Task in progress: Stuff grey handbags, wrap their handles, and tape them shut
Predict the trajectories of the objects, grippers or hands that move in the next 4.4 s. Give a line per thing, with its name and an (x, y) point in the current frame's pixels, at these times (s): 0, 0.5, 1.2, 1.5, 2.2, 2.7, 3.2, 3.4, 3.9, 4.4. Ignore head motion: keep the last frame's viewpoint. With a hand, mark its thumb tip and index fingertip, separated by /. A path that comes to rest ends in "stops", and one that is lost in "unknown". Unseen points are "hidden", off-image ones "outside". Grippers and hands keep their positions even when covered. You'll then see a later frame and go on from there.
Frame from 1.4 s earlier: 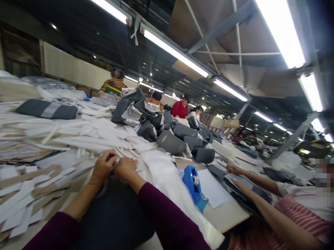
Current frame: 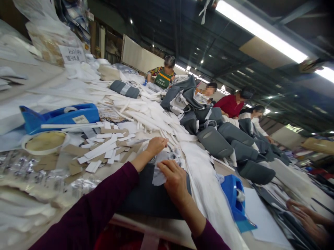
translucent white wrapping band: (161, 169) (158, 175) (159, 180) (160, 178) (160, 188) (161, 186) (162, 183) (159, 186) (161, 183) (162, 180)
left hand: (168, 139)/(166, 148) (169, 147)/(165, 150) (177, 149)/(174, 152) (160, 175)/(168, 176) (154, 198)/(167, 193) (153, 204)/(164, 199) (153, 205)/(164, 198) (149, 207)/(160, 202) (145, 210)/(154, 209) (144, 213)/(157, 208)
right hand: (165, 168)/(157, 165) (158, 188)/(153, 182) (146, 216)/(150, 196) (145, 215)/(151, 195) outside/(160, 229) outside (157, 223)/(150, 231) (161, 194)/(157, 199) (160, 191)/(159, 196) (158, 189)/(160, 191)

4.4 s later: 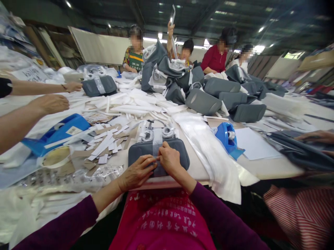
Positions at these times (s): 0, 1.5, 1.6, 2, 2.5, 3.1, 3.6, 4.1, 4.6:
grey handbag: (158, 153) hidden hidden (157, 154) (157, 156) (158, 156) (157, 155) (156, 158) (148, 168)
translucent white wrapping band: (158, 147) hidden hidden (157, 151) (157, 162) (159, 162) (156, 154) (156, 155) (150, 166)
piece of clear tape: hidden (243, 155) (245, 160) (206, 164) (151, 157) hidden hidden hidden hidden
right hand: (158, 155)/(160, 156) (244, 156)/(242, 158) (248, 159)/(246, 163) (212, 165)/(211, 173) (154, 155)/(156, 157) unknown

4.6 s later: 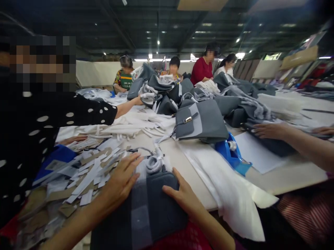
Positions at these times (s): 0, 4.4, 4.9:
grey handbag: (140, 207) (145, 173) (148, 199)
white foam strip: hidden (145, 110) (196, 166)
left hand: (138, 175)/(144, 162) (174, 177)/(166, 177) (175, 167)/(170, 174)
right hand: (163, 186)/(173, 169) (150, 109)/(150, 111) (194, 160)/(194, 146)

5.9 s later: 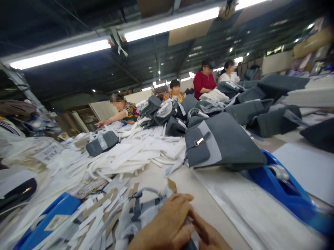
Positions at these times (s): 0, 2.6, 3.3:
grey handbag: (157, 233) outside outside
left hand: (192, 226)/(194, 216) (117, 185)/(120, 176) outside

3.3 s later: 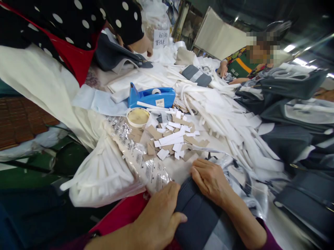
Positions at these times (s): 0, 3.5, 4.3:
grey handbag: (208, 214) (216, 215) (219, 228)
translucent white wrapping band: (222, 234) hidden (240, 245)
white foam strip: hidden (155, 210) (175, 201)
left hand: (181, 217)/(182, 203) (182, 188)/(194, 176) (181, 185)/(196, 183)
right hand: (191, 169)/(195, 181) (216, 188)/(215, 202) (199, 179)/(205, 193)

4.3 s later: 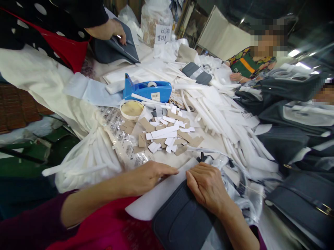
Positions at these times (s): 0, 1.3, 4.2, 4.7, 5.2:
grey handbag: (198, 219) (195, 222) (196, 80) (200, 72) (208, 77)
translucent white wrapping band: (218, 236) (218, 228) (215, 73) (225, 66) hidden
white foam strip: (159, 193) (179, 177) hidden hidden hidden
left hand: (167, 178)/(183, 176) (178, 190)/(178, 191) (215, 59)/(211, 58) (229, 60)/(228, 55) (298, 161)/(288, 158)
right hand: (186, 172)/(191, 187) (184, 176)/(190, 185) (229, 69)/(227, 74) (238, 63)/(242, 62) outside

